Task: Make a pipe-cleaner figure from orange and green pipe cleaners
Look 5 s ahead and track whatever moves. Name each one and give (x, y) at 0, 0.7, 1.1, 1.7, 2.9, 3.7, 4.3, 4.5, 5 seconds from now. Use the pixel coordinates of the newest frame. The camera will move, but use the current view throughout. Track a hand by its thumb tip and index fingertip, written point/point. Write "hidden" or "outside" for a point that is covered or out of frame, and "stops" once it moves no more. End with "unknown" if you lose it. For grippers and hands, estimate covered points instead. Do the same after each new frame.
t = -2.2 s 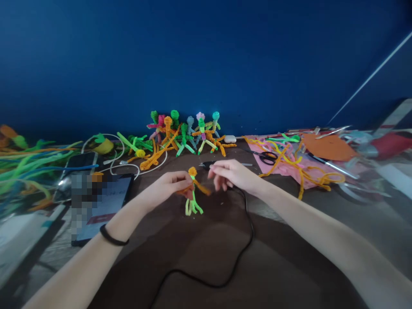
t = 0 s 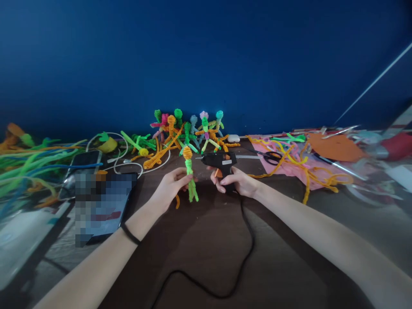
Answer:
black hot glue gun: (220, 161) (214, 167) (213, 168) (212, 169) (214, 167) (217, 158) (217, 165) (216, 166) (220, 167)
left hand: (196, 175)/(194, 175) (196, 176)/(195, 177) (196, 177)/(195, 177) (195, 177)/(194, 177) (194, 175)/(194, 176) (196, 175)/(198, 173) (200, 178)/(202, 175) (199, 179)/(201, 175) (204, 184)/(207, 178)
right hand: (220, 183)/(215, 179) (208, 179)/(213, 187) (207, 179)/(212, 187) (207, 180)/(212, 187) (207, 178)/(213, 186) (211, 167)/(214, 173) (219, 163)/(230, 175) (221, 163)/(227, 171) (200, 191)/(198, 184)

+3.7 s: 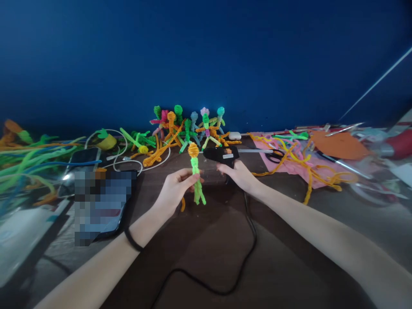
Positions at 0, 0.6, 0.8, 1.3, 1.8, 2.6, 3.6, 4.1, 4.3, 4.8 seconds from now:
green pipe-cleaner figure with orange head: (196, 173) (198, 174) (197, 175) (200, 172) (204, 173) (202, 178) stops
short orange pipe cleaner: (183, 202) (183, 202) (183, 202) (183, 202) (199, 193) (201, 178) stops
black hot glue gun: (223, 156) (221, 163) (221, 165) (226, 165) stops
left hand: (201, 175)/(203, 172) (205, 178)/(206, 174) (204, 179)/(206, 174) (209, 184)/(212, 178) (206, 177)/(215, 176) (206, 180)/(209, 183) (207, 182)/(208, 185) (208, 183)/(210, 184) stops
right hand: (216, 165)/(218, 172) (224, 161)/(235, 174) (226, 161)/(232, 170) (205, 192)/(203, 184) (208, 189)/(209, 189) (216, 182)/(216, 184) (217, 182)/(217, 184) (218, 182)/(218, 185) (217, 182)/(218, 185) (218, 182)/(210, 175)

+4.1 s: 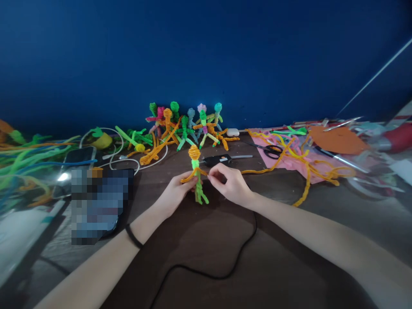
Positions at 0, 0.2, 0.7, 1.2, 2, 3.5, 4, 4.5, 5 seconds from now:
right hand: (211, 177)/(211, 180) (211, 177)/(212, 180) (211, 178)/(203, 170) (211, 178)/(197, 171) (213, 178)/(196, 171) (214, 179)/(201, 172) stops

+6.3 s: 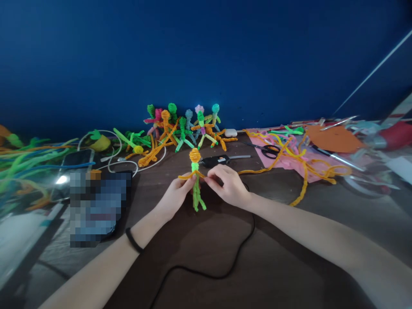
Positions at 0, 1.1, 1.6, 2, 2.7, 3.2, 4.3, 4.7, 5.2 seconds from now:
green pipe-cleaner figure with orange head: (196, 179) (195, 179) (197, 180) (197, 181) (199, 183) (199, 189) (198, 193) stops
short orange pipe cleaner: (194, 174) (193, 173) (193, 174) (195, 176) (197, 176) (200, 179) stops
left hand: (197, 177)/(200, 182) (194, 175)/(200, 185) (197, 175)/(203, 185) (198, 176)/(204, 187) (199, 176)/(204, 190) (200, 180)/(201, 194) (203, 182)/(203, 197) stops
right hand: (207, 178)/(210, 182) (208, 173)/(212, 178) (202, 177)/(202, 172) (201, 176)/(199, 170) (203, 176)/(203, 174) (211, 176)/(199, 162) (208, 180)/(201, 178) stops

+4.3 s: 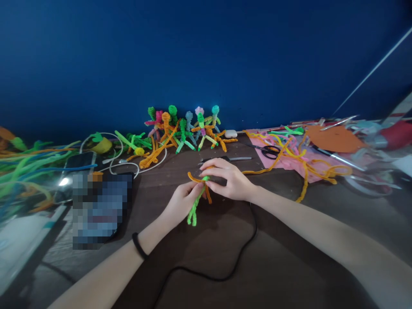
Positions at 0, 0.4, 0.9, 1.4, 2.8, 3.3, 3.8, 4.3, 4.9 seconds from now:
green pipe-cleaner figure with orange head: (198, 195) (198, 195) (199, 194) (201, 191) (204, 181) (194, 180) (198, 180) (196, 172) (195, 173)
short orange pipe cleaner: (202, 182) (202, 182) (202, 181) (201, 180) (202, 177) (193, 175) stops
left hand: (203, 184)/(204, 198) (203, 184)/(202, 199) (204, 184)/(203, 198) (209, 185)/(209, 193) (207, 181)/(208, 193) (199, 178)/(202, 183) (201, 179)/(206, 185) (199, 176)/(199, 185) (197, 177)/(198, 186)
right hand: (209, 182)/(202, 180) (208, 182)/(201, 179) (209, 181)/(202, 179) (210, 178)/(203, 176) (209, 175)/(202, 173) (213, 164)/(212, 157) (207, 176)/(207, 178) (217, 157)/(222, 157) (249, 141)/(252, 144)

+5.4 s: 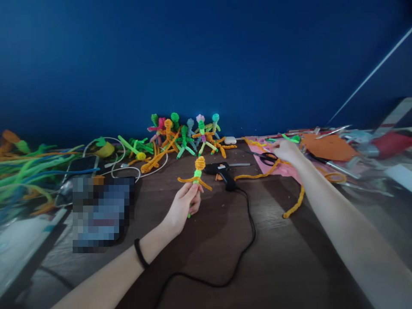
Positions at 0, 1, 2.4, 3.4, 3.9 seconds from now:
green pipe-cleaner figure with orange head: (196, 180) (193, 185) (192, 182) (180, 177) (186, 179)
short orange pipe cleaner: (196, 180) (193, 180) (190, 177) (179, 171) (185, 173)
wavy yellow pipe cleaner: hidden (260, 113) (222, 174) (219, 176) (218, 179)
long orange pipe cleaner: (268, 174) (251, 173) (261, 189) stops
left hand: (199, 183)/(200, 192) (198, 183)/(199, 190) (198, 182)/(200, 182) (194, 176)/(189, 179) (199, 179)/(196, 183)
right hand: (273, 150)/(269, 152) (264, 129)/(258, 117) (231, 167)/(224, 173) (233, 178)/(235, 188) (219, 187)/(211, 179)

